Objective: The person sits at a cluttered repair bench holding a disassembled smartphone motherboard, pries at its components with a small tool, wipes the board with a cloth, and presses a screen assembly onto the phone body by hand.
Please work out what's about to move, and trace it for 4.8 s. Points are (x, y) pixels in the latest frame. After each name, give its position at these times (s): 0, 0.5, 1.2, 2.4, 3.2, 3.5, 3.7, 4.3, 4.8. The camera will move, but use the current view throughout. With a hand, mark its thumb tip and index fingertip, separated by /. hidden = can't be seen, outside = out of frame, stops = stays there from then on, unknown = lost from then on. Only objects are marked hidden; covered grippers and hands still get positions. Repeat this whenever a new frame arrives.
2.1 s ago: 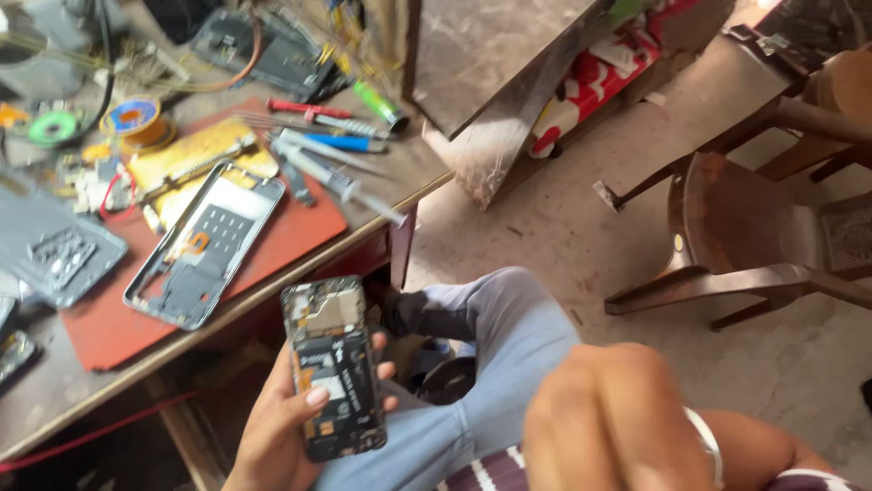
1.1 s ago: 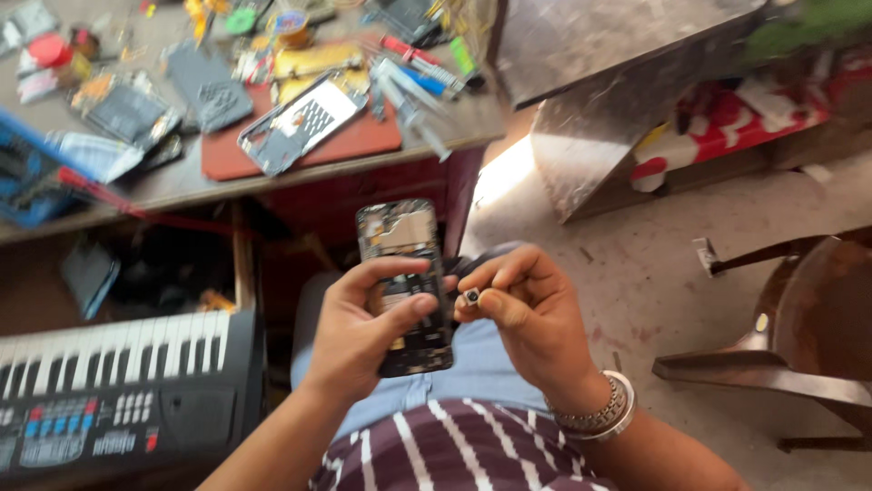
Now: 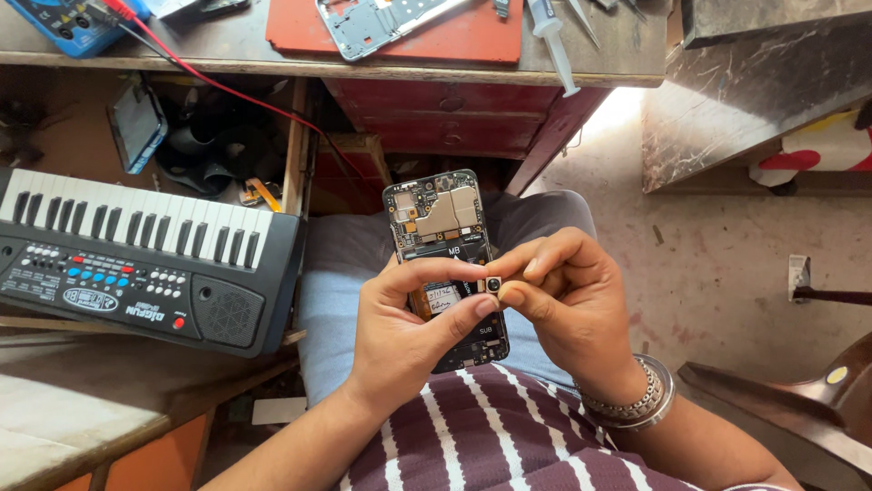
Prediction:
opened smartphone with exposed board: (447, 270) (446, 266) (429, 279) (599, 430) outside outside outside outside outside
small square camera module: (490, 284) (480, 273) (454, 284) (626, 456) outside outside outside outside outside
left hand: (487, 307)/(479, 277) (474, 288)/(473, 264) (453, 300)/(452, 274) (607, 460)/(623, 433) outside outside outside outside outside
right hand: (516, 292)/(536, 273) (506, 279)/(525, 264) (542, 250)/(527, 237) outside/(660, 488) outside outside outside outside outside

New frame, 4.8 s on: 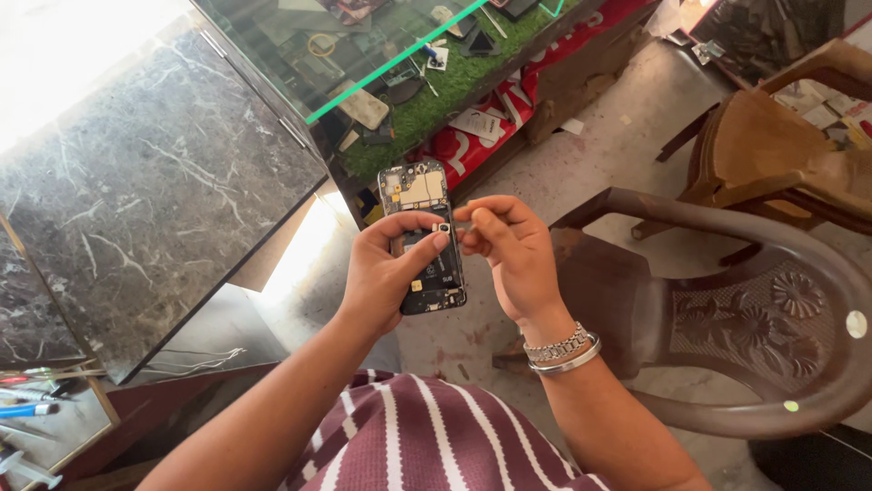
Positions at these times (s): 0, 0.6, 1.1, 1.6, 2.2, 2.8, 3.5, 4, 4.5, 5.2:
opened smartphone with exposed board: (421, 237) (275, 122) (240, 88) (296, 115) (277, 249) (94, 473) outside (36, 298) (8, 433) outside
small square camera module: (443, 228) (289, 115) (253, 81) (305, 107) (292, 225) (114, 440) (23, 332) (65, 278) (31, 416) outside
yellow cleaning cloth: hidden hidden hidden (374, 61) (340, 176) (79, 418) (8, 288) (66, 292) (102, 294) hidden
left hand: (442, 236)/(441, 225) (291, 123)/(288, 115) (257, 87)/(251, 82) (312, 112)/(299, 106) (301, 230)/(288, 226) (117, 451)/(112, 439) (26, 339)/(25, 333) (68, 291)/(67, 280) (32, 432)/(35, 414) outside
right hand: (485, 215)/(476, 207) (352, 97)/(351, 89) (332, 80)/(340, 77) (382, 47)/(372, 49) (352, 171)/(334, 156) (116, 394)/(64, 426) (46, 269)/(13, 286) (158, 289)/(147, 293) (118, 294)/(105, 293) (157, 277)/(145, 283)

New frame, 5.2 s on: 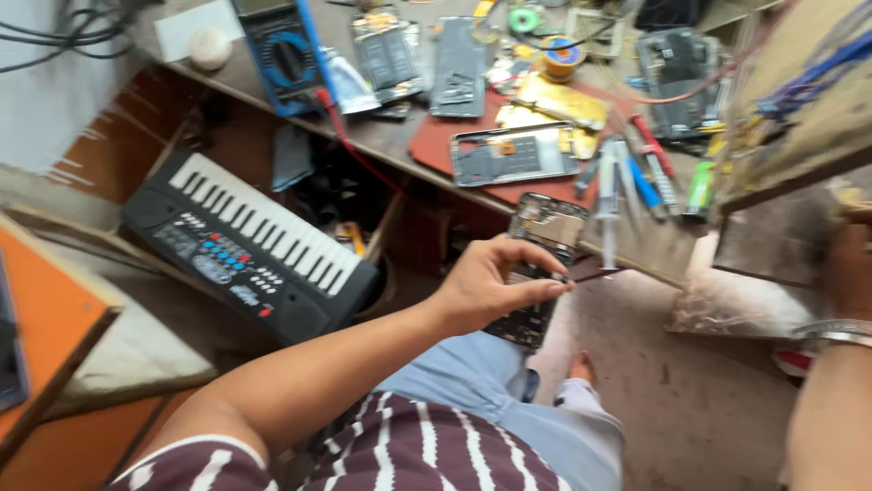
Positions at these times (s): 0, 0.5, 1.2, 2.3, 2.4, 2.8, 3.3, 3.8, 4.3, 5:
opened smartphone with exposed board: (534, 271) (469, 243) (463, 265) (469, 280) (469, 276) (468, 273) (467, 268) (470, 265) (465, 260) (470, 280)
small square camera module: (565, 280) (495, 258) (475, 283) (480, 299) (480, 301) (478, 296) (476, 289) (479, 284) (473, 275) (478, 295)
yellow cleaning cloth: hidden hidden (773, 265) (444, 295) (462, 288) (458, 281) (528, 281) (635, 216) (762, 255) (625, 243)
left hand: (559, 291)/(560, 275) (485, 271)/(494, 255) (464, 292)/(472, 278) (469, 309)/(481, 295) (469, 308)/(480, 294) (468, 303)/(477, 290) (468, 296)/(477, 284) (472, 291)/(480, 278) (468, 283)/(476, 272) (467, 301)/(480, 291)

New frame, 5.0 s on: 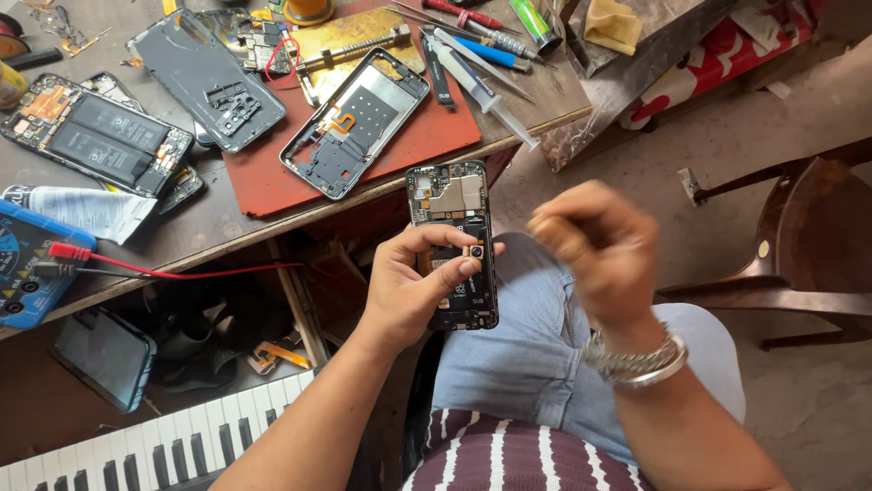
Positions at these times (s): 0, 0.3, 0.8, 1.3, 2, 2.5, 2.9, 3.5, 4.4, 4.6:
opened smartphone with exposed board: (452, 245) (449, 241) (457, 248) (485, 290) (483, 288) (482, 290) (477, 280) (480, 291) (481, 281) (481, 280)
small square camera module: (474, 251) (476, 247) (505, 225) (490, 225) (488, 222) (483, 218) (478, 215) hidden hidden hidden
left hand: (471, 266)/(470, 247) (472, 261)/(469, 242) (487, 274)/(484, 240) (510, 313)/(513, 288) (512, 309)/(514, 284) (511, 307)/(507, 283) (481, 259)/(462, 182) (462, 246)/(488, 226) (474, 255)/(493, 221) (474, 253)/(493, 219)
right hand: (546, 222)/(552, 210) (487, 265)/(487, 236) (516, 237)/(514, 217) (516, 223)/(493, 214) (504, 220)/(490, 211) (492, 219)/(493, 205) (515, 222)/(497, 206) (490, 260)/(488, 235) (489, 260)/(496, 240) (492, 259)/(497, 238)

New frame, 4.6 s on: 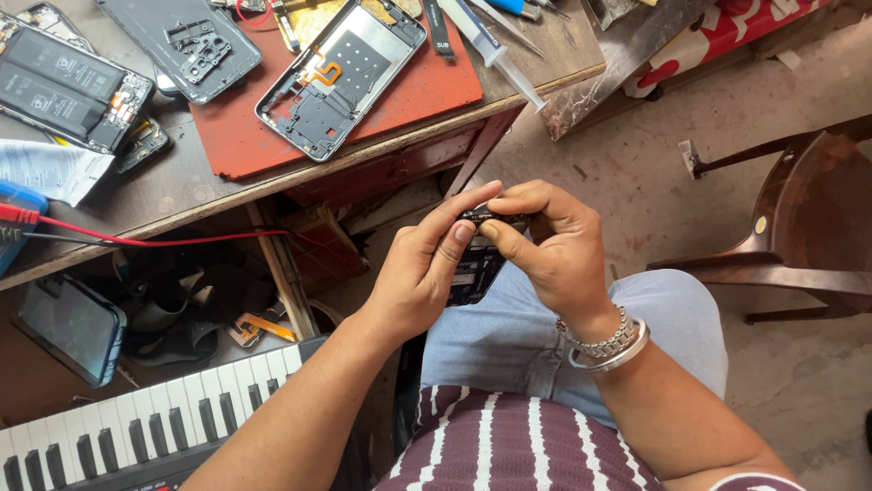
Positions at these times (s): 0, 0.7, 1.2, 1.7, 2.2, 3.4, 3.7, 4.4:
opened smartphone with exposed board: (477, 254) (478, 256) (475, 255) (468, 234) (457, 220) stops
small square camera module: hidden hidden (486, 181) (459, 152) (449, 137) (443, 130) (437, 131) (432, 143)
left hand: (470, 224)/(492, 186) (473, 228)/(494, 190) (471, 240)/(487, 205) (449, 258)/(480, 165) (437, 242)/(468, 153) (433, 238)/(466, 146) (430, 236)/(463, 145) (424, 248)/(454, 164)
right hand: (489, 231)/(495, 208) (491, 233)/(497, 209) (511, 189)/(510, 170) (510, 119)/(504, 110) outside outside outside (547, 192)/(526, 169)

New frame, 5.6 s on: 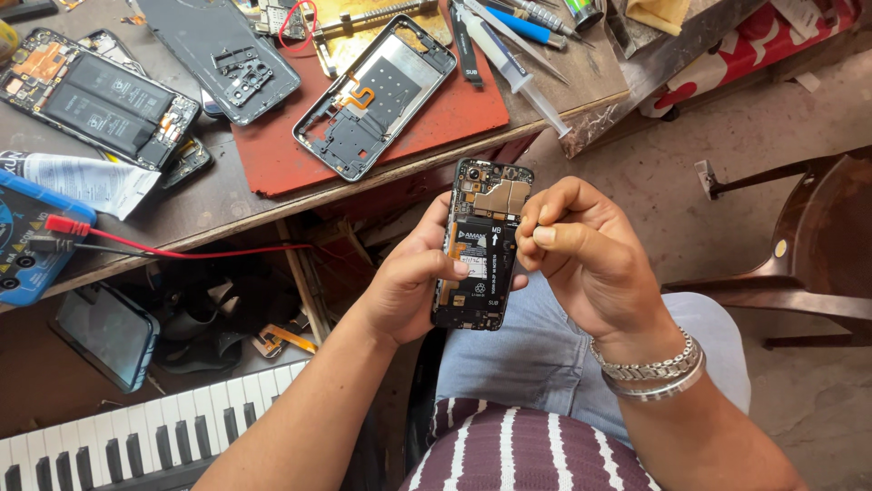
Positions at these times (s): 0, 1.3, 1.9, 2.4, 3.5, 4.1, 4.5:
opened smartphone with exposed board: (482, 244) (484, 247) (487, 259) (487, 258) (487, 256) (486, 265) (485, 267)
small square camera module: (473, 173) (478, 178) (475, 191) (474, 190) (478, 191) hidden hidden
tiny dark phone component: (537, 224) (500, 210) (489, 218) (484, 219) (479, 220) stops
left hand: (463, 269)/(485, 190) (475, 259)/(492, 196) (469, 251)/(494, 198) (461, 240)/(493, 195) (469, 229)/(495, 201) (471, 224)/(500, 215) (466, 218)/(498, 218)
right hand: (546, 230)/(555, 219) (508, 223)/(512, 201) (499, 231)/(500, 210) (491, 235)/(493, 208) stops

